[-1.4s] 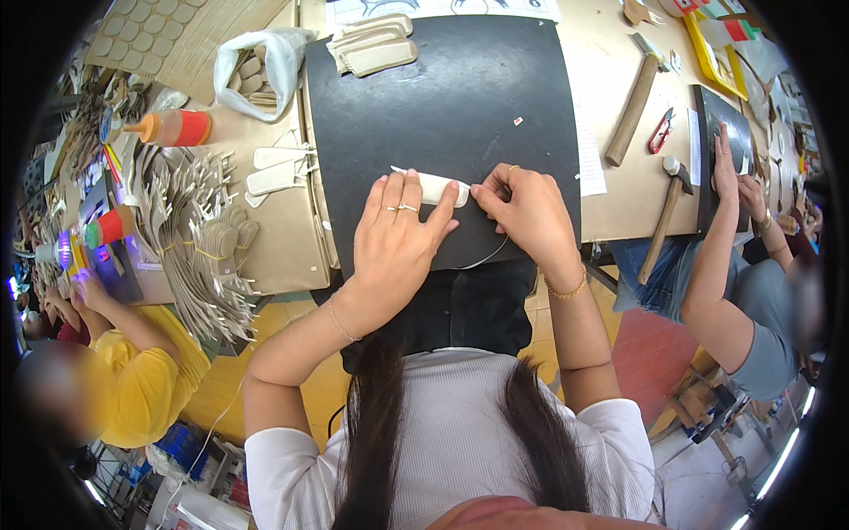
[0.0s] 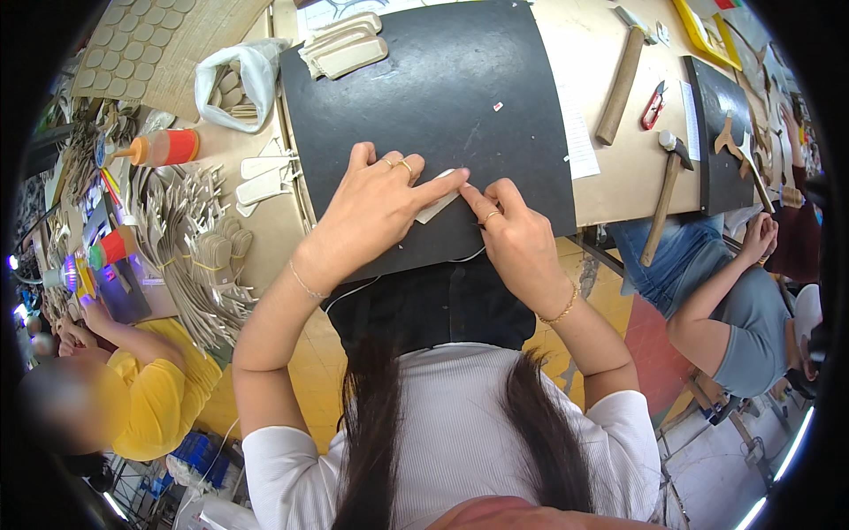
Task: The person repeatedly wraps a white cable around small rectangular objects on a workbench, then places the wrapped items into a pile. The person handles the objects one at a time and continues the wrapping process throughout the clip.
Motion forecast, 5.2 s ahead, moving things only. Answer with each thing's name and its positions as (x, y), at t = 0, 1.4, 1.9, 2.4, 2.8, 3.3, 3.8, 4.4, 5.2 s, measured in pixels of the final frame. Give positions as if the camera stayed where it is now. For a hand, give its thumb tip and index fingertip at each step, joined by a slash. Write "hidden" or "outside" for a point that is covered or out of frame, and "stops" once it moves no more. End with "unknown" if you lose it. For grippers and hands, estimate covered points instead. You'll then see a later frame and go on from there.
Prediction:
cream rounded leather tab: (435, 199) (455, 200) (454, 197) (425, 180) (427, 179) (429, 177) (411, 202) (383, 223) (285, 163)
long thin white cord: (467, 258) (469, 255) (467, 257) (451, 259) (457, 258) (461, 258) (458, 243) (431, 246) (436, 252)
purple-handled thread snips: hidden hidden (543, 204) (543, 204) (543, 204) (543, 204) (504, 212) (453, 224) (487, 170)
left hand: (408, 198)/(451, 173) (437, 206)/(443, 175) (439, 196)/(442, 170) (408, 185)/(411, 153) unknown
right hand: (486, 221)/(464, 187) (479, 210)/(465, 181) (472, 209)/(464, 180) (454, 192)/(434, 169) (472, 209)/(461, 183) (478, 217)/(457, 186) (493, 205)/(496, 159) (455, 233)/(450, 196) (473, 168)/(472, 138)

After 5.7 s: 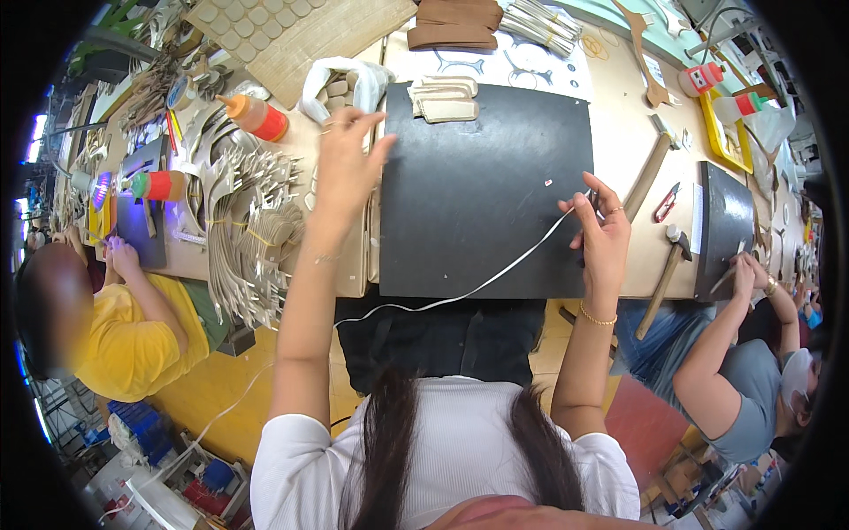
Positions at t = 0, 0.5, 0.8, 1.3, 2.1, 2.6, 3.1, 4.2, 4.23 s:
cream rounded leather tab: hidden (454, 114) (462, 132) (471, 180) (479, 180) (481, 187) (500, 244) (497, 251) (497, 251)
cream rounded leather tab: hidden hidden hidden hidden hidden (477, 174) (459, 183) stops
long thin white cord: (504, 272) (532, 281) (530, 287) (519, 291) (523, 293) (545, 296) (526, 303) (495, 286) (493, 287)
purple-handled thread snips: (593, 207) (614, 249) (615, 256) (604, 250) (596, 242) (592, 236) (535, 247) (541, 291) (541, 291)
left hand: (391, 140)/(384, 116) (443, 120)/(445, 101) (446, 141)/(448, 127) (455, 180)/(455, 180) (472, 190)/(463, 176) (466, 203)/(456, 198) (503, 261)/(490, 249) (482, 279)/(472, 283) (480, 277)/(471, 282)
right hand: (576, 193)/(583, 176) (623, 207)/(629, 191) (617, 214)/(624, 194) (594, 217)/(608, 194) (583, 221)/(594, 200) (575, 220)/(585, 200) (513, 255)/(519, 216) (503, 300)/(505, 291) (504, 296)/(507, 287)

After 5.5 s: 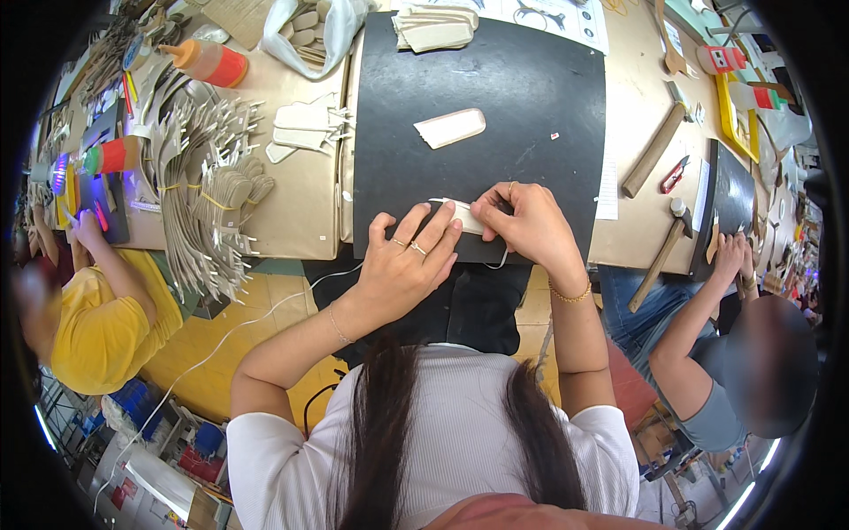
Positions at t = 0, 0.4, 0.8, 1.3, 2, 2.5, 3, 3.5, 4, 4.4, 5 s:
cream rounded leather tab: (466, 217) (471, 219) (472, 219) (472, 219) (481, 221) (472, 222) (474, 211) (473, 214) (470, 209) (471, 209) (448, 185)
long thin white cord: (501, 261) (513, 262) (520, 264) (512, 266) (490, 278) (492, 269) (493, 261) (477, 271) (468, 279) (462, 271) (459, 265)
left hand: (445, 255)/(456, 225) (447, 253)/(456, 221) (446, 251)/(455, 220) (452, 242)/(489, 213) (459, 234)/(495, 211) (461, 219)/(481, 195) (462, 216)/(465, 182) (463, 209)/(466, 181) (457, 202)/(463, 182) (458, 203)/(467, 180) (441, 197)/(454, 162)
right hand: (475, 204)/(481, 213) (496, 211)/(506, 223) (505, 213)/(516, 227) (504, 214)/(516, 218) (513, 253)/(506, 225) (512, 223)/(500, 195) (498, 204)/(495, 186) (495, 228)/(491, 209) (501, 250)/(492, 216) (493, 249)/(492, 218) (492, 234)/(477, 199)

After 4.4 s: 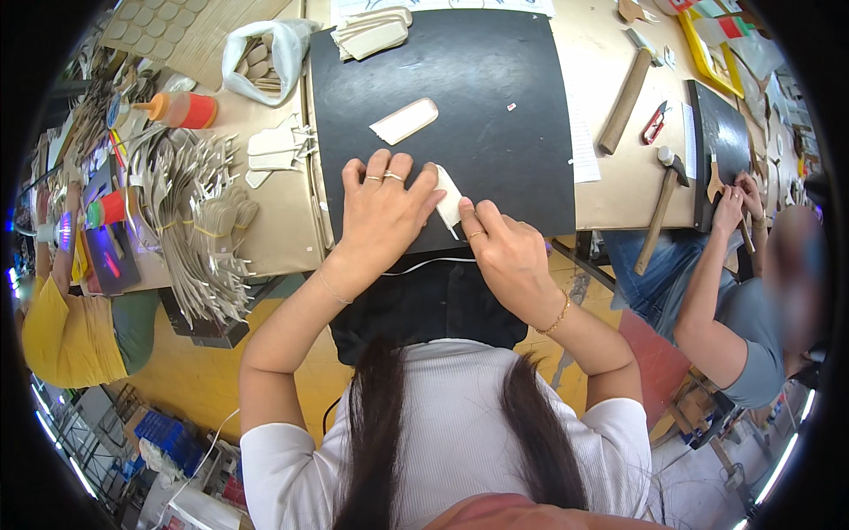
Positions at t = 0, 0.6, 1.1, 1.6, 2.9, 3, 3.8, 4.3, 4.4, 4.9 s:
cream rounded leather tab: (447, 197) (420, 179) (413, 194) (401, 233) (285, 174) stops
cream rounded leather tab: (403, 121) (403, 121) (403, 121) (403, 121) (403, 121) (403, 121) (426, 198) (427, 198) (427, 198) (436, 199)
long thin white cord: (448, 260) (444, 254) (469, 233) (439, 214) (467, 218) (457, 215) (481, 238) stops
purple-handled thread snips: hidden hidden (506, 213) (466, 230) (515, 235) (522, 223) hidden hidden hidden hidden
left hand: (434, 194)/(437, 170) (416, 191)/(420, 154) (415, 196)/(402, 184) (413, 231)/(408, 221) (475, 190)/(467, 189) (456, 178)/(444, 150) (451, 252)/(443, 209) stops
right hand: (476, 233)/(468, 202) (473, 218)/(450, 187) (484, 212)/(492, 178) (455, 233)/(454, 198) (465, 170)/(462, 163) (480, 158)/(477, 156) (438, 185)/(448, 190) (436, 186)/(446, 188) (434, 187)/(445, 188) (456, 187)/(472, 191)

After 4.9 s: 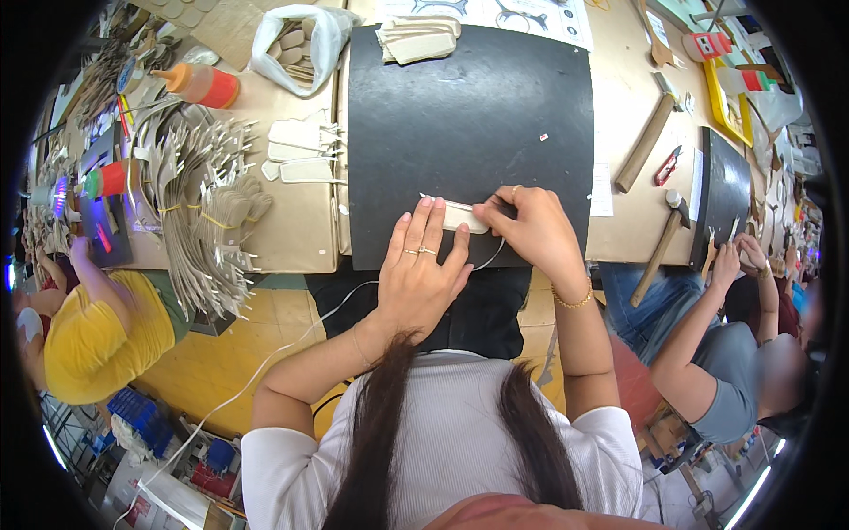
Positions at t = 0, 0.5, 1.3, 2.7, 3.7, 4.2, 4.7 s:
cream rounded leather tab: (458, 216) (459, 216) (469, 224) (473, 219) (472, 219) (467, 214) (450, 194)
long thin white cord: (495, 256) (505, 264) (482, 270) (472, 268) (465, 269) stops
left hand: (462, 268)/(464, 227) (465, 264)/(470, 218) (448, 241)/(478, 212) (450, 229)/(466, 193) (454, 226)/(467, 192) (448, 225)/(473, 195) (432, 207)/(444, 173)
right hand: (477, 206)/(490, 211) (490, 210)/(509, 218) (503, 252)/(492, 220) (488, 218)/(488, 201) (489, 240)/(481, 207) (482, 234)/(479, 203) (491, 236)/(477, 208)

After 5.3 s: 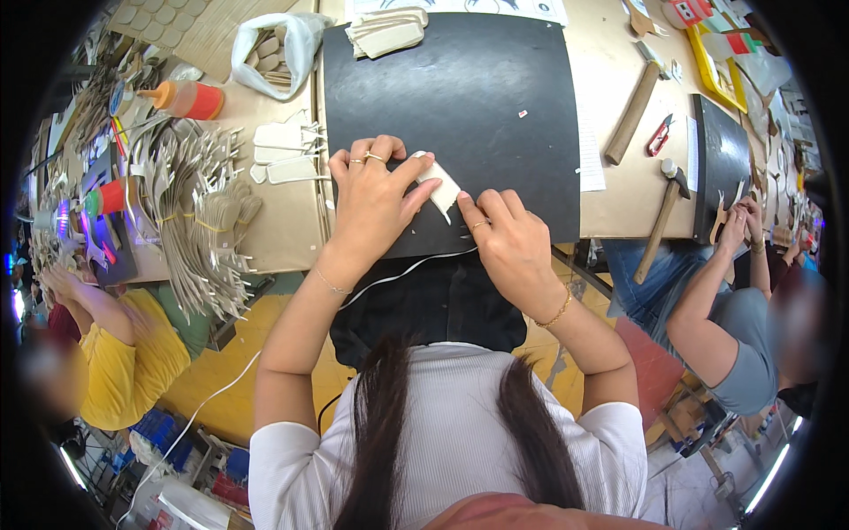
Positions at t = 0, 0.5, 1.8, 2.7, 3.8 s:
cream rounded leather tab: (435, 182) (434, 180) (293, 171) stops
long thin white cord: (451, 254) (459, 255) (452, 232) (461, 219) (482, 247)
purple-handled thread snips: hidden hidden (522, 167) (524, 180) (546, 207)
stack of cream leather tabs: (387, 33) (387, 33) (387, 33) (387, 33) (407, 74)
left hand: (430, 188)/(428, 159) (432, 180)/(414, 147) (309, 161)/(270, 137) (427, 130)/(415, 117) (413, 115)/(412, 105)
right hand: (483, 224)/(462, 193) (487, 216)/(482, 173) (500, 167)/(510, 150) (489, 158)/(481, 159) (517, 180)/(512, 179)

